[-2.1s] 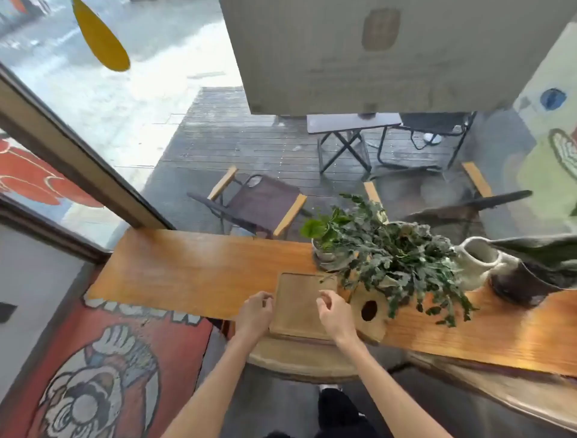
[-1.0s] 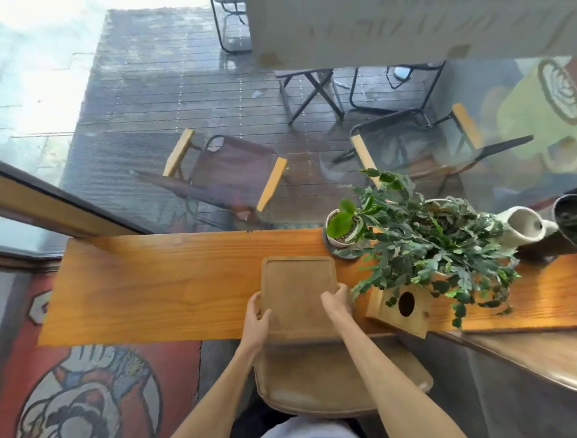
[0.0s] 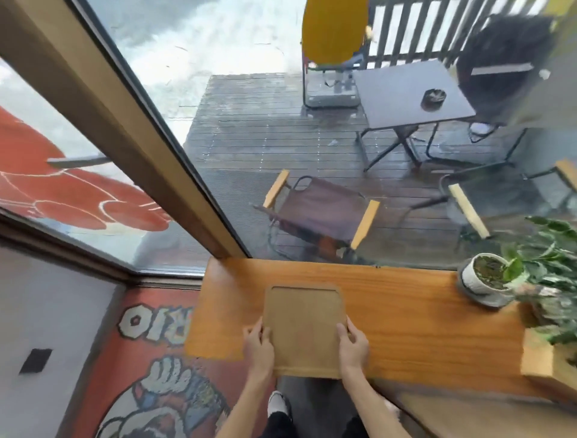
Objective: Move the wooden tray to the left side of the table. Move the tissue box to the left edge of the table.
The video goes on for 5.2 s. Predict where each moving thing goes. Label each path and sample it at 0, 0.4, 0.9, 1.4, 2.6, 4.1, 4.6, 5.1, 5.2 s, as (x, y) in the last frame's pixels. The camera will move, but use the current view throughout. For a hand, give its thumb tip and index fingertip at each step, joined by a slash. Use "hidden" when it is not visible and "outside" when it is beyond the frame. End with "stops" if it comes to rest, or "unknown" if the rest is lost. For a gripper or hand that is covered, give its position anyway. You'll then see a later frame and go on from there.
square wooden tray: (305, 331) (313, 302) (318, 298) stops
wooden tissue box: (552, 359) (552, 359) hidden hidden hidden (547, 364) (493, 353) (361, 344) (338, 352)
left hand: (265, 332)/(260, 321) (280, 301)/(277, 290) (288, 296)/(283, 282) (294, 332)/(290, 308) (294, 332)/(287, 308) (549, 353)/(527, 347) (527, 342)/(500, 334) (368, 350)/(365, 347) (333, 365)/(337, 366)
right hand: (338, 327)/(345, 321) (344, 296)/(351, 290) (347, 295)/(355, 289) (332, 331)/(341, 310) (333, 331)/(342, 311) outside (539, 376)/(530, 365) (412, 341)/(406, 338) (389, 332)/(386, 326)

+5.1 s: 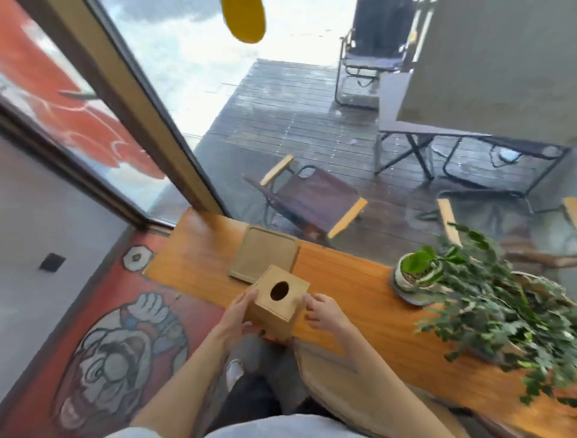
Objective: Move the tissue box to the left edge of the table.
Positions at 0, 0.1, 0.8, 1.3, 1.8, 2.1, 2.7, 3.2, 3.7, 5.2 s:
wooden tissue box: (278, 299) (251, 299) (112, 286) (139, 262) (147, 256) (153, 253) (151, 256) (160, 260) (161, 260) (154, 259)
left hand: (259, 290)/(263, 291) (226, 291)/(236, 298) (72, 291)/(75, 289) (112, 260)/(123, 260) (134, 260)/(139, 249) (139, 250)/(144, 244) (137, 251)/(147, 245) (142, 255)/(152, 248) (141, 254)/(152, 249) (143, 245)/(152, 238)
right hand: (301, 295)/(307, 298) (283, 281)/(293, 283) (119, 284)/(148, 291) (153, 245)/(172, 254) (141, 251)/(171, 248) (152, 250)/(181, 249) (134, 277)/(178, 255) (159, 282)/(186, 262) (160, 283)/(188, 264) (158, 247)/(193, 258)

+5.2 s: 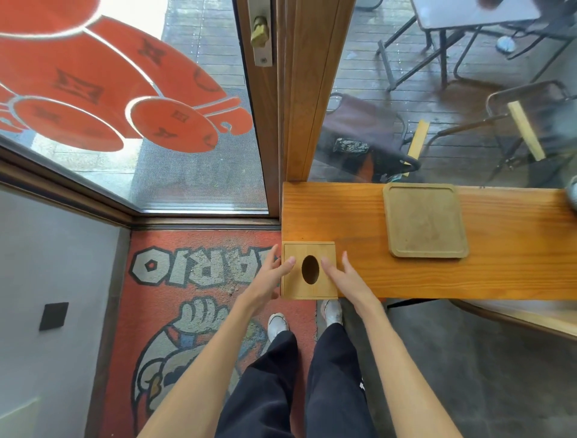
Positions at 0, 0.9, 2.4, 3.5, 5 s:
wooden tissue box: (309, 270) (309, 270) (316, 285) (312, 269) (310, 269)
left hand: (300, 257)/(279, 242) (295, 269)/(283, 241) (285, 286)/(267, 280) (299, 275)/(304, 278) (290, 272)/(291, 276)
right hand: (320, 253)/(343, 249) (318, 255)/(324, 261) (350, 264)/(347, 267) (315, 262)/(321, 258) (319, 268)/(316, 263)

